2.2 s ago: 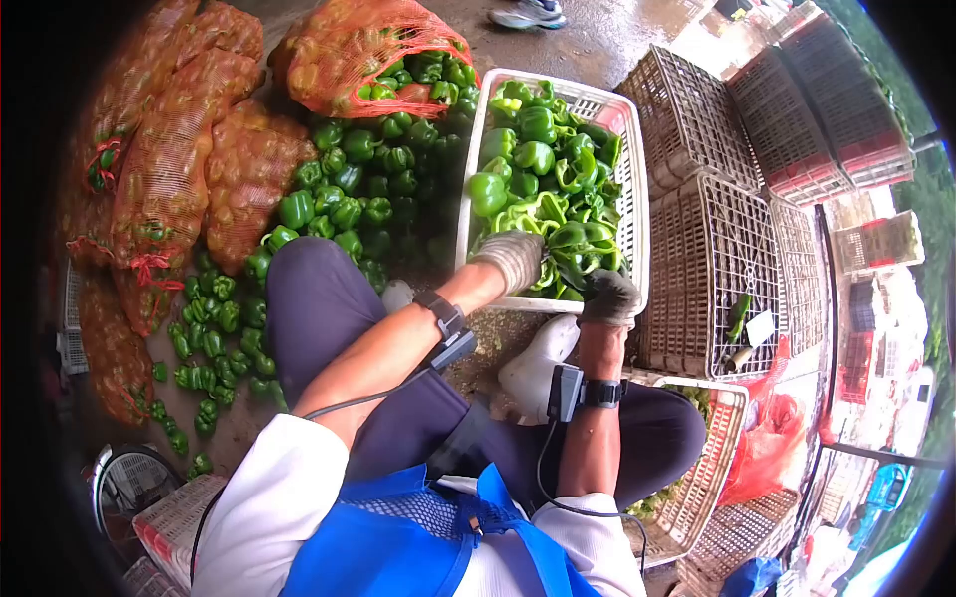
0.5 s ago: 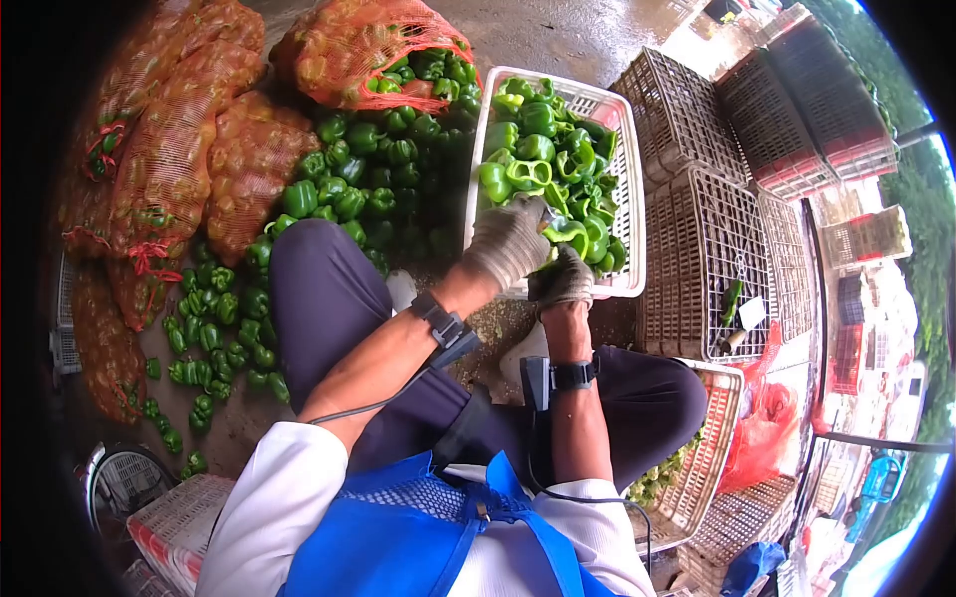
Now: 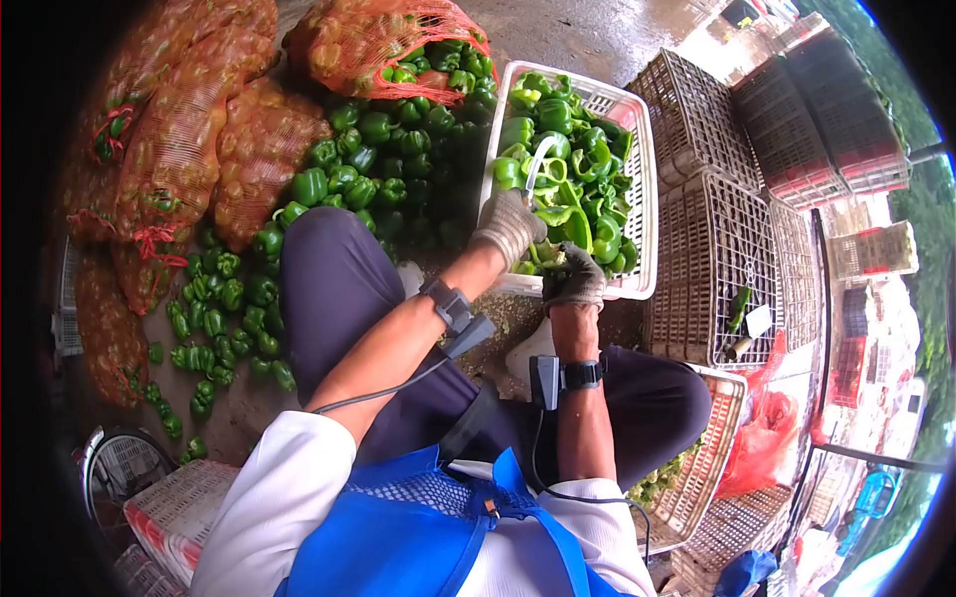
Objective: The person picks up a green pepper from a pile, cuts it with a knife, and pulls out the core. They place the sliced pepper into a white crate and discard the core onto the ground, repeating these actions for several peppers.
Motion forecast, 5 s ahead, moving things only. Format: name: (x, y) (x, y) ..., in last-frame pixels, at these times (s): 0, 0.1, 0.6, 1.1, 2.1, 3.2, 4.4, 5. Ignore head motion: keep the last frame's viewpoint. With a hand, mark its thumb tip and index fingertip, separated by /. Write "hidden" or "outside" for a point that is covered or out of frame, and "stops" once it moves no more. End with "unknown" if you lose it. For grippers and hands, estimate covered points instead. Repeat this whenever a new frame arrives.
curved knife: (533, 175) (534, 175) (552, 186) hidden hidden hidden (579, 122) (591, 185)
green bell pepper: (559, 243) (559, 243) (552, 255) (597, 240) (582, 235) (537, 257) (630, 249) (585, 262)
left hand: (546, 222)/(536, 210) (546, 225)/(534, 212) (557, 235)/(540, 229) (536, 270)/(528, 257) (533, 262)/(524, 266) (528, 220)/(520, 210) (590, 176)/(576, 161) (588, 245)/(588, 219)
right hand: (560, 261)/(562, 250) (564, 256)/(561, 250) (569, 249)/(556, 245) (603, 246)/(587, 236) (566, 259)/(587, 255) (540, 252)/(535, 247) (665, 255)/(633, 234) (598, 248)/(576, 241)

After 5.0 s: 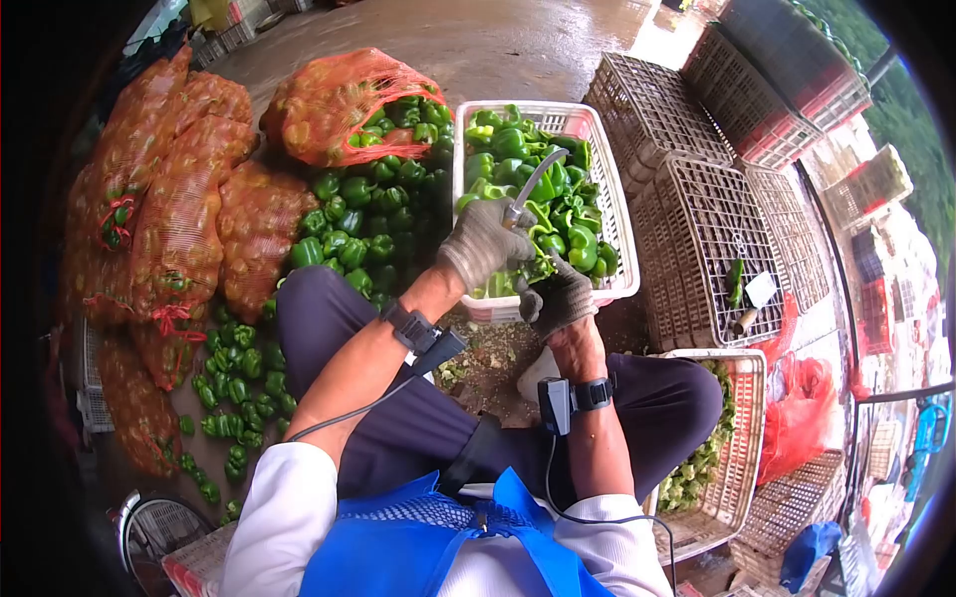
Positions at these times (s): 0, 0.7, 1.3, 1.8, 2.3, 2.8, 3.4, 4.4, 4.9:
curved knife: (524, 194) hidden hidden (437, 178) (251, 132) (281, 271) (282, 271) (523, 222) (535, 225)
green bell pepper: (541, 266) (542, 257) (552, 248) (804, 312) hidden hidden hidden hidden hidden
green bell pepper: hidden hidden hidden hidden hidden (295, 283) (306, 289) (563, 211) (558, 229)
left hand: (534, 248)/(532, 226) (496, 270)/(496, 265) (504, 243)/(502, 237) (437, 220)/(428, 201) (280, 169)/(271, 163) (297, 283)/(284, 283) (298, 278)/(286, 276) (529, 259)/(504, 240) (519, 242)/(513, 236)
right hand: (552, 251)/(531, 250) (562, 244)/(551, 248) (572, 245)/(559, 242) (812, 311)/(794, 298) (740, 418)/(740, 411) (407, 238)/(401, 231) (364, 308)/(349, 307) (574, 239)/(568, 226) (573, 222)/(575, 213)

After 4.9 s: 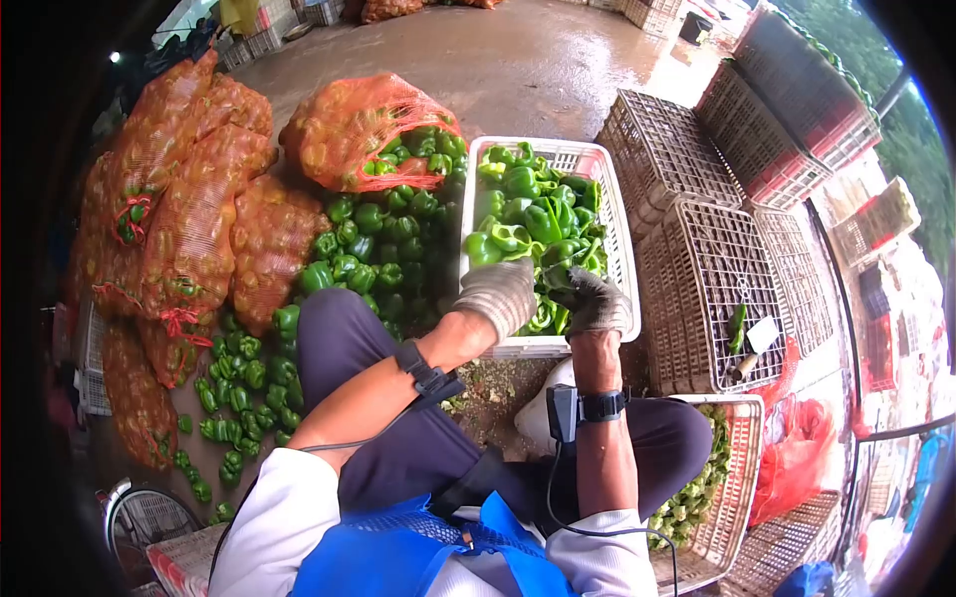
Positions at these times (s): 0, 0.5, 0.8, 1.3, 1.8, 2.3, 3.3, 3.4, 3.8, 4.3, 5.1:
curved knife: (538, 272) (555, 279) (564, 282) (537, 228) (528, 220) (538, 237) (541, 225) (541, 224) (542, 220) (563, 258) (561, 265)
green bell pepper: (560, 278) (572, 267) (577, 269) (576, 267) (560, 263) (564, 278) (541, 285) (540, 285) (577, 289) (570, 289) (565, 291)
left hand: (521, 288)/(516, 281) (544, 288)/(537, 291) (542, 296)/(537, 297) (543, 270)/(535, 275) (544, 255)/(538, 258) (545, 277)/(540, 267) (516, 263)/(518, 253) (511, 261)/(511, 251) (550, 255)/(530, 242) (568, 304)/(562, 278) (572, 306)/(566, 282)
right hand: (574, 272)/(577, 262) (579, 277)/(587, 263) (588, 285)/(593, 270) (568, 284)/(581, 254) (552, 284)/(573, 246) (561, 274)/(572, 262) (542, 297)/(541, 284) (541, 297)/(545, 281) (575, 294)/(574, 282) (578, 283)/(571, 296) (582, 280)/(572, 284)

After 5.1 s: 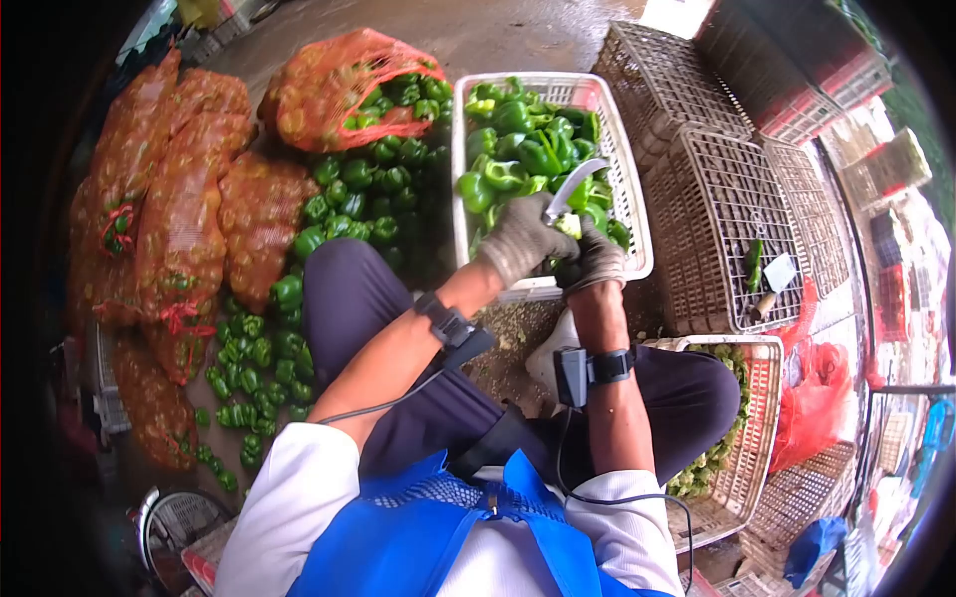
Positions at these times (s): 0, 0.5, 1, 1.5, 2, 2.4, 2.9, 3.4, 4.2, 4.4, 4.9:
curved knife: (560, 199) (536, 179) (506, 155) (411, 134) (221, 182) (334, 278) (350, 242) (340, 250) (420, 180) (394, 196) (339, 190)
green bell pepper: (568, 227) (614, 217) (720, 197) (804, 350) hidden hidden hidden hidden hidden hidden hidden
green bell pepper: hidden hidden hidden hidden hidden (347, 272) (371, 256) (365, 253) (480, 188) (495, 183) (508, 203)
left hand: (576, 243)/(568, 217) (540, 219)/(535, 198) (511, 205)/(512, 178) (440, 162)/(437, 139) (248, 184)/(252, 176) (348, 292)/(340, 291) (362, 256)/(346, 255) (358, 255)/(356, 244) (433, 222)/(438, 183) (400, 231)/(393, 177) (374, 246)/(367, 207)
right hand: (586, 214)/(576, 218) (634, 218)/(621, 223) (745, 210)/(725, 201) (788, 375)/(793, 351) (777, 417)/(777, 400) (760, 215)/(747, 189) (463, 243)/(467, 244) (460, 265)/(455, 244) (494, 207)/(490, 170) (518, 199)/(508, 172) (525, 212)/(518, 202)

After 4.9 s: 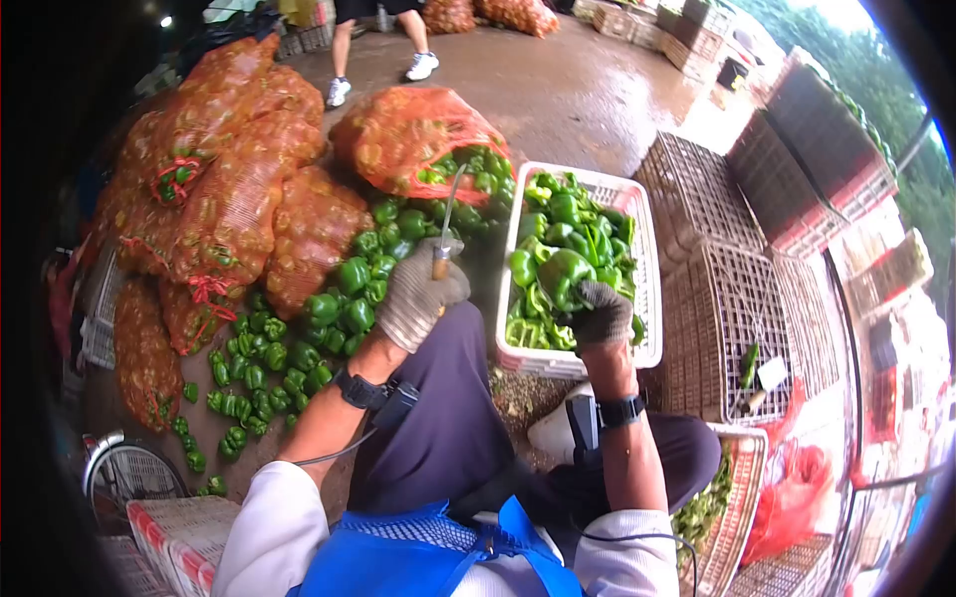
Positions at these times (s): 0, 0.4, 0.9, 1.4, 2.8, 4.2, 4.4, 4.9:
curved knife: (445, 231) (569, 291) (593, 288) hidden (600, 261) (561, 232) (552, 215) (561, 201)
green bell pepper: (566, 279) (601, 278) (611, 285) (617, 278) (593, 283) (566, 306) (569, 303) (820, 393)
left hand: (463, 285)/(462, 253) (560, 324)/(547, 297) (569, 297)/(564, 292) (579, 299)/(574, 293) (583, 281)/(578, 264) (567, 256)/(556, 235) (564, 252)/(551, 237) (577, 231)/(564, 225)
right hand: (578, 289)/(574, 280) (618, 285)/(607, 279) (620, 292)/(614, 291) (626, 290)/(621, 286) (586, 288)/(577, 290) (559, 302)/(559, 307) (562, 303)/(565, 300) (816, 397)/(815, 387)

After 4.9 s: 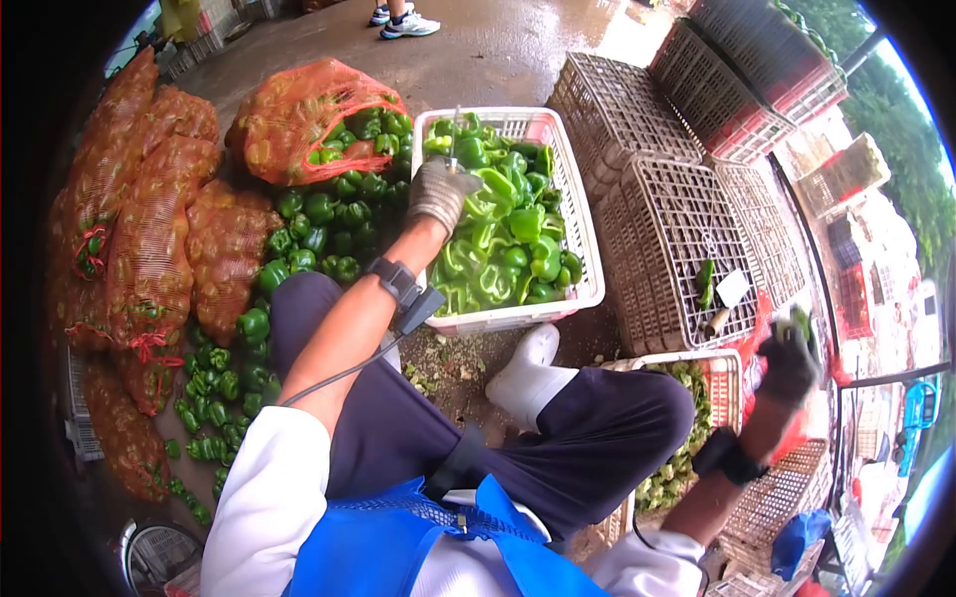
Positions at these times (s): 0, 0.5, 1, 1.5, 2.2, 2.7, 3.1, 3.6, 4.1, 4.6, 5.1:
curved knife: (453, 149) (396, 69) (309, 340) hidden hidden (302, 295) (343, 297) (354, 313) (344, 324) (326, 259) (443, 201)
green bell pepper: hidden hidden (337, 375) (346, 373) (357, 370) (329, 340) (358, 332) (365, 335) (364, 341) (351, 278) (435, 221)
left hand: (477, 178)/(461, 174) (396, 85)/(390, 87) (317, 360)/(309, 356) (343, 371)/(341, 363) (351, 363)/(350, 369) (322, 317)/(319, 315) (349, 315)/(346, 316) (358, 325)/(351, 327) (362, 343)/(349, 344) (346, 289)/(336, 279) (402, 215)/(406, 191)
right hand: (789, 328)/(787, 314) (743, 417)/(745, 414) (506, 223)/(504, 238) (453, 274)/(461, 282) (480, 274)/(485, 278) (440, 268)/(438, 262) (428, 296)/(425, 287) (394, 282)/(393, 275) (398, 289)/(399, 280) (393, 251)/(393, 257) (455, 215)/(439, 212)

